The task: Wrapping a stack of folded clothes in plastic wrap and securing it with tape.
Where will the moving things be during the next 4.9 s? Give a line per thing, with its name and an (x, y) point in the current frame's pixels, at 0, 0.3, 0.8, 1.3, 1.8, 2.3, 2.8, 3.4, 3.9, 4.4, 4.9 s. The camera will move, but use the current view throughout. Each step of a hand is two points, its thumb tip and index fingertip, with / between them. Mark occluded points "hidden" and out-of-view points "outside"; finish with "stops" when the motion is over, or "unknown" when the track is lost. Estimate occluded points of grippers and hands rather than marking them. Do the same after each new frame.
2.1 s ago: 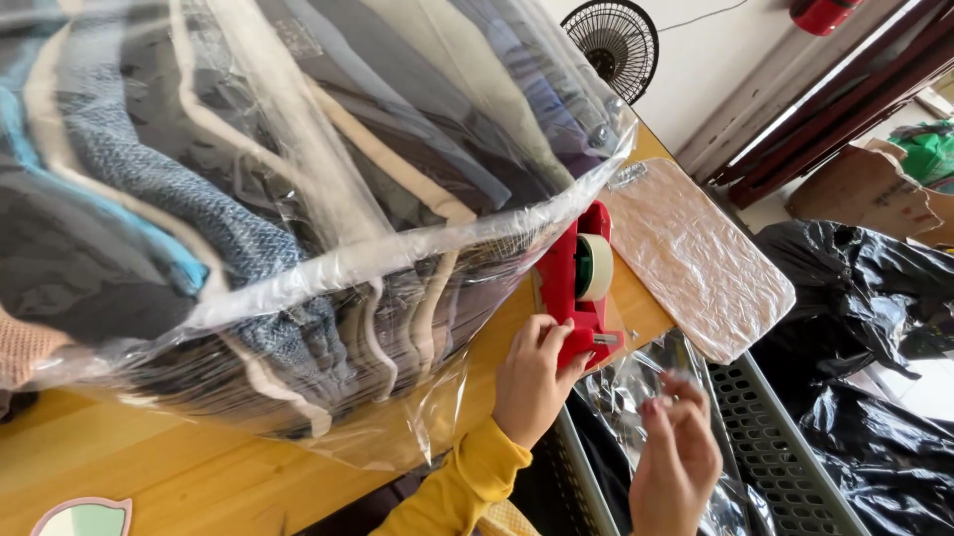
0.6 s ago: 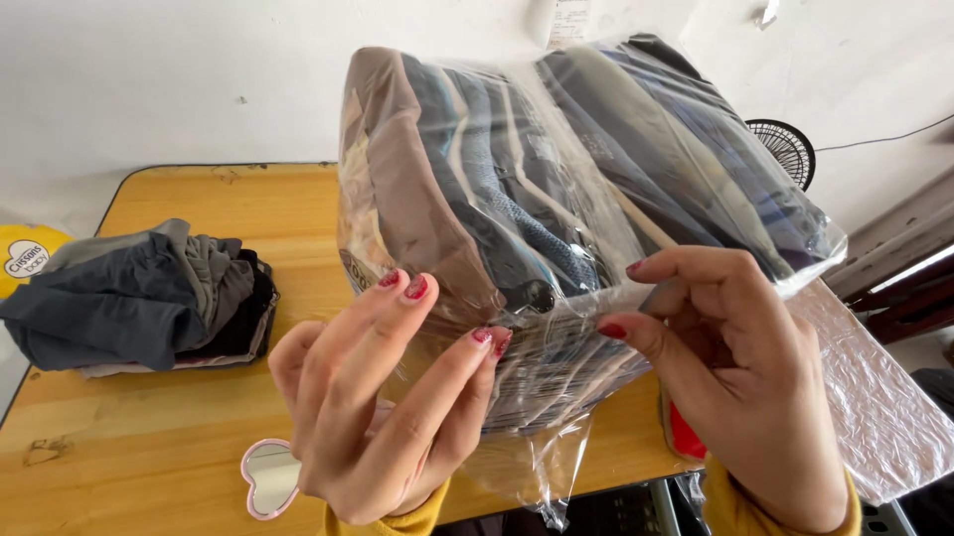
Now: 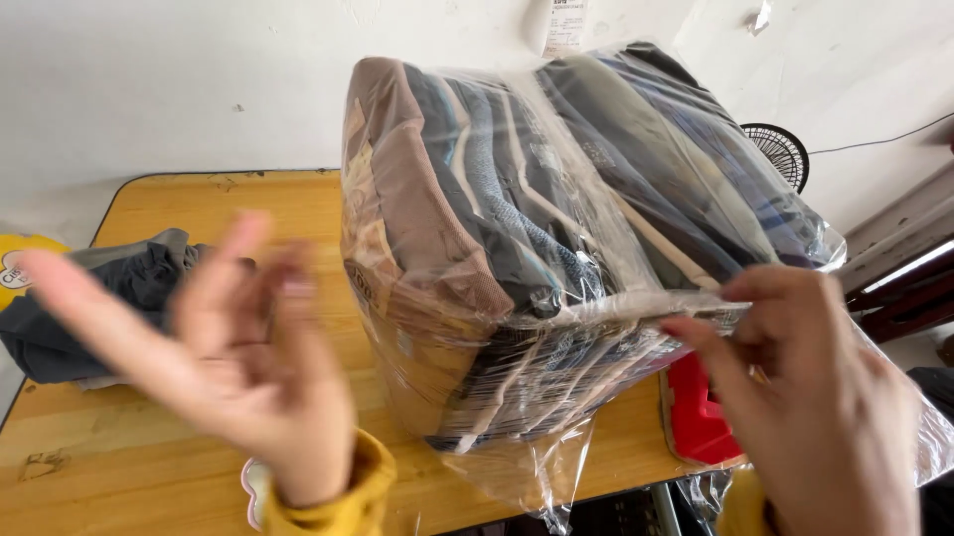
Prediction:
stack of folded clothes in a clear plastic bag: (563, 238) (558, 231) (552, 235) (556, 274) (561, 295) (564, 290) (580, 306) (575, 282) (565, 275) (525, 221) (522, 171)
left hand: (328, 300)/(102, 273) (551, 370)/(533, 277) (615, 361)/(613, 307) (316, 279)/(360, 226) (354, 476)/(327, 286) (355, 416)/(365, 307) outside/(392, 496) (394, 466)/(389, 380) (467, 514)/(376, 419) (425, 273)/(402, 237) (436, 274)/(395, 223)
right hand: (678, 338)/(741, 300) (556, 391)/(586, 274) (741, 52)/(656, 69) (768, 274)/(750, 244) (833, 323)/(755, 258) (794, 314)/(755, 287) (764, 403)/(722, 371) (677, 446)/(635, 408) (637, 462)/(600, 418) (688, 314)/(635, 288) (585, 286)/(639, 212)

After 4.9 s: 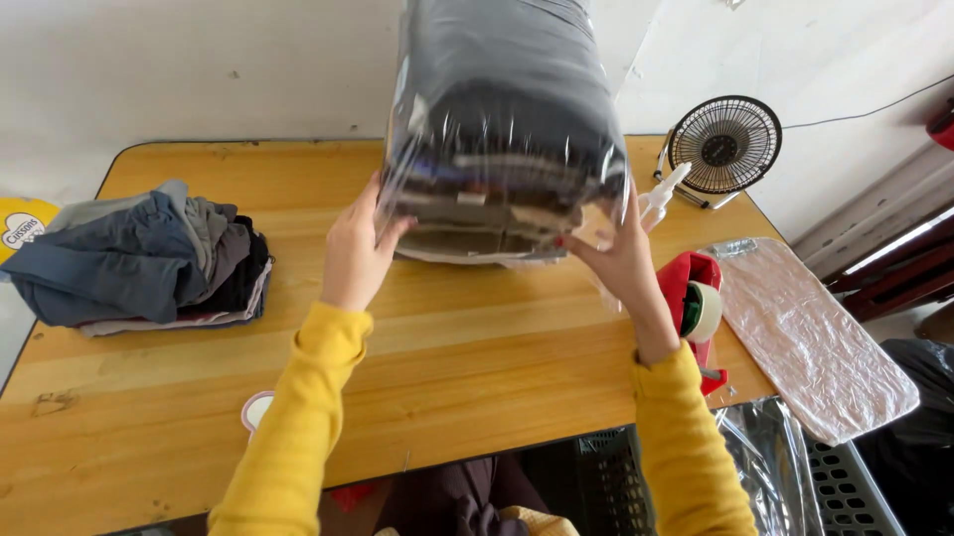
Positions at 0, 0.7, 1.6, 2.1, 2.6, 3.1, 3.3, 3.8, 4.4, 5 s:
stack of folded clothes in a clear plastic bag: (504, 127) (514, 163) (513, 225) (498, 219) (450, 132) (445, 152) (449, 180) (466, 198) (484, 202) (484, 221)
left hand: (418, 226)/(379, 176) (347, 286)/(361, 278) (201, 362)/(204, 200) (399, 202)/(352, 108) (317, 143)/(330, 117) (324, 210)/(336, 176) (320, 253)/(338, 217) (379, 341)/(350, 309) (453, 359)/(435, 342) (396, 334)/(382, 312)
right hand: (562, 241)/(616, 168) (621, 266)/(604, 260) (652, 107)/(634, 87) (706, 170)/(675, 120) (565, 139)/(532, 136) (558, 203)/(516, 195) (572, 237)/(525, 223) (526, 307)/(530, 281) (573, 275)/(577, 250) (567, 289)/(561, 277)

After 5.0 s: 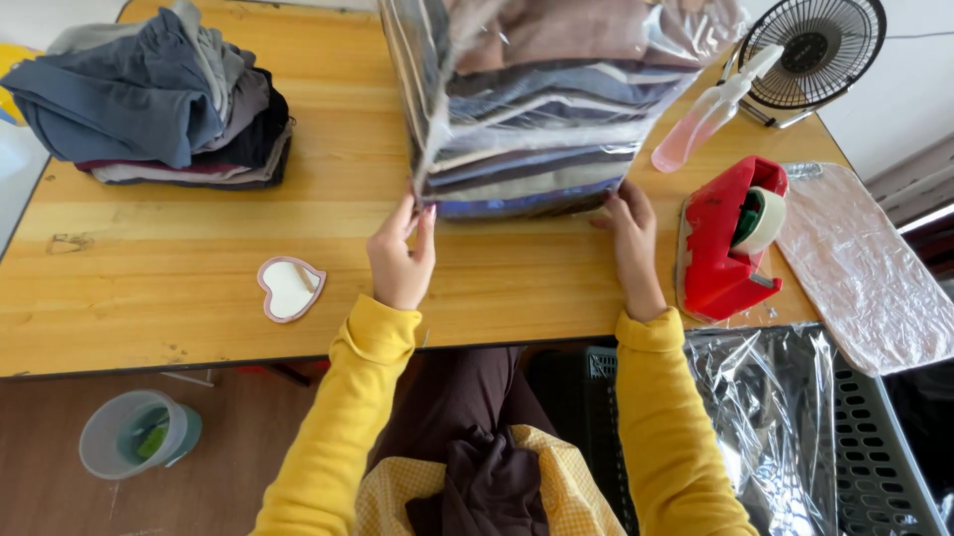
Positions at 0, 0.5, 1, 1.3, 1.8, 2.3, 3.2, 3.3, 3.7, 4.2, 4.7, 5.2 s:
stack of folded clothes in a clear plastic bag: (537, 97) (547, 100) (549, 98) (512, 101) (489, 77) (503, 61) (514, 56) (515, 51) (513, 71) (527, 44) (554, 7) (537, 94)
left hand: (431, 207)/(417, 181) (426, 207)/(411, 184) (431, 202)/(416, 190) (374, 182)/(372, 170) (536, 207)/(420, 160) (519, 184)/(416, 128) (430, 196)/(408, 147) (444, 241)/(424, 181) (459, 235)/(466, 193) (480, 238)/(472, 217) (601, 37)/(589, 7) (639, 276)/(545, 192)
right hand: (611, 197)/(605, 184) (605, 194)/(598, 190) (606, 194)/(600, 186) (581, 220)/(580, 212) (530, 268)/(519, 242) (642, 118)/(636, 112) (622, 207)/(614, 184) (703, 132)/(741, 90) (703, 77)/(680, 75) (732, 88)/(693, 90) (584, 349)/(564, 341) (713, 12)/(703, 14)

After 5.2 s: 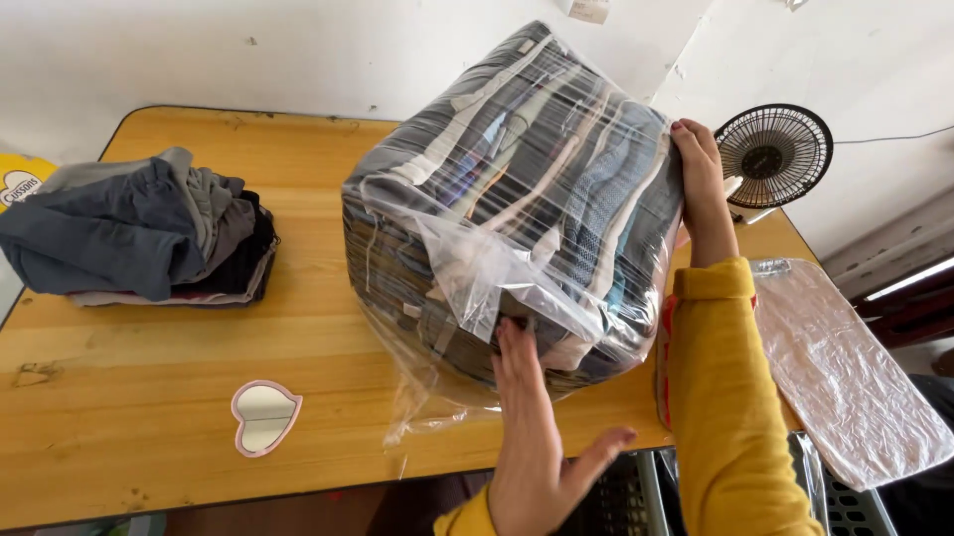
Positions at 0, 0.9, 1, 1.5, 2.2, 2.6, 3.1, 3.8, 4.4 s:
stack of folded clothes in a clear plastic bag: (510, 216) (482, 207) (482, 209) (479, 242) (511, 284) (520, 278) (513, 250) (517, 261) (533, 310)
left hand: (613, 427)/(514, 339) (345, 254)/(295, 216) (346, 253)/(295, 217) (282, 189)/(284, 169) (395, 109)/(381, 92) (456, 112)/(452, 93) (507, 36)/(521, 20) (499, 169)/(513, 115) (464, 108)/(425, 71)
right hand: (675, 132)/(667, 130) (704, 231)/(686, 222) (710, 227)/(687, 216) (660, 425)/(638, 383) (660, 236)/(643, 162) (716, 248)/(689, 225) (540, 51)/(530, 39) (560, 176)/(543, 142) (572, 114)/(611, 103)

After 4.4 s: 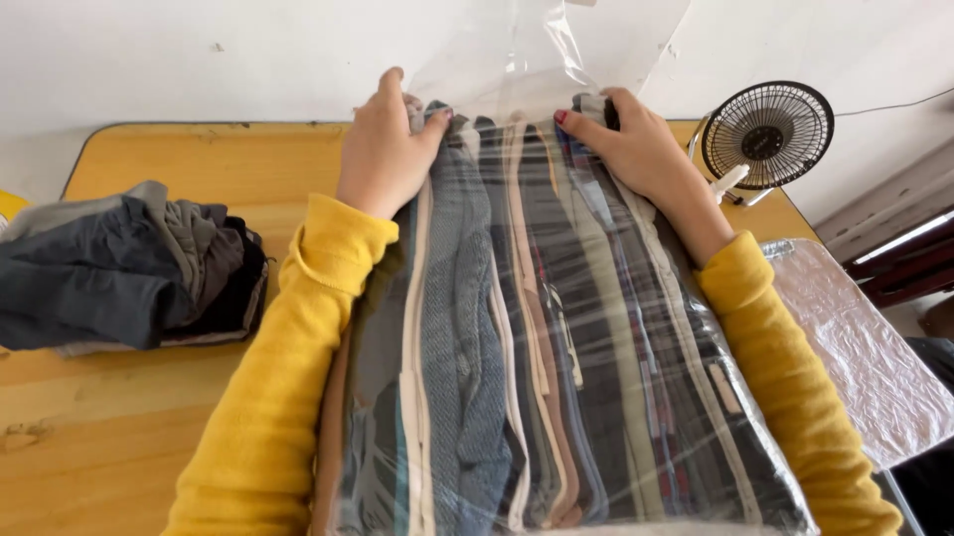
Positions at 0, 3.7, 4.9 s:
stack of folded clothes in a clear plastic bag: (537, 328) (503, 294) (502, 282)
left hand: (448, 116)/(400, 76) (200, 456)/(195, 461) unknown
right hand: (566, 117)/(605, 97) (543, 88)/(530, 67) (532, 149)/(506, 124)

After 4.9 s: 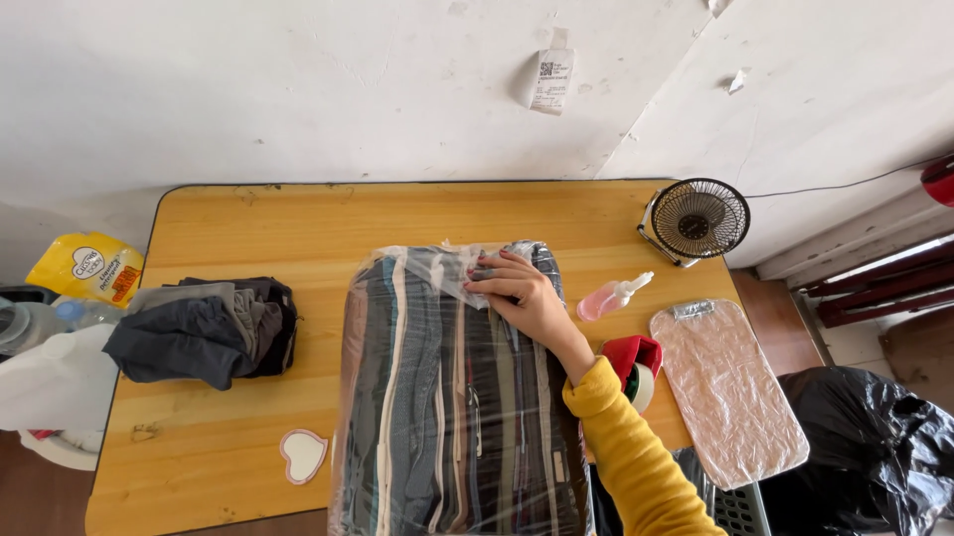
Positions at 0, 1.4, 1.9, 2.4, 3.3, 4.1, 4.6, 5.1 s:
right hand: (487, 296)/(470, 285) (489, 299)/(472, 288) (485, 303)/(471, 291) (489, 256)/(493, 203) (496, 255)/(471, 248) (487, 284)/(467, 268) (482, 296)/(477, 281) (474, 264)/(474, 245)

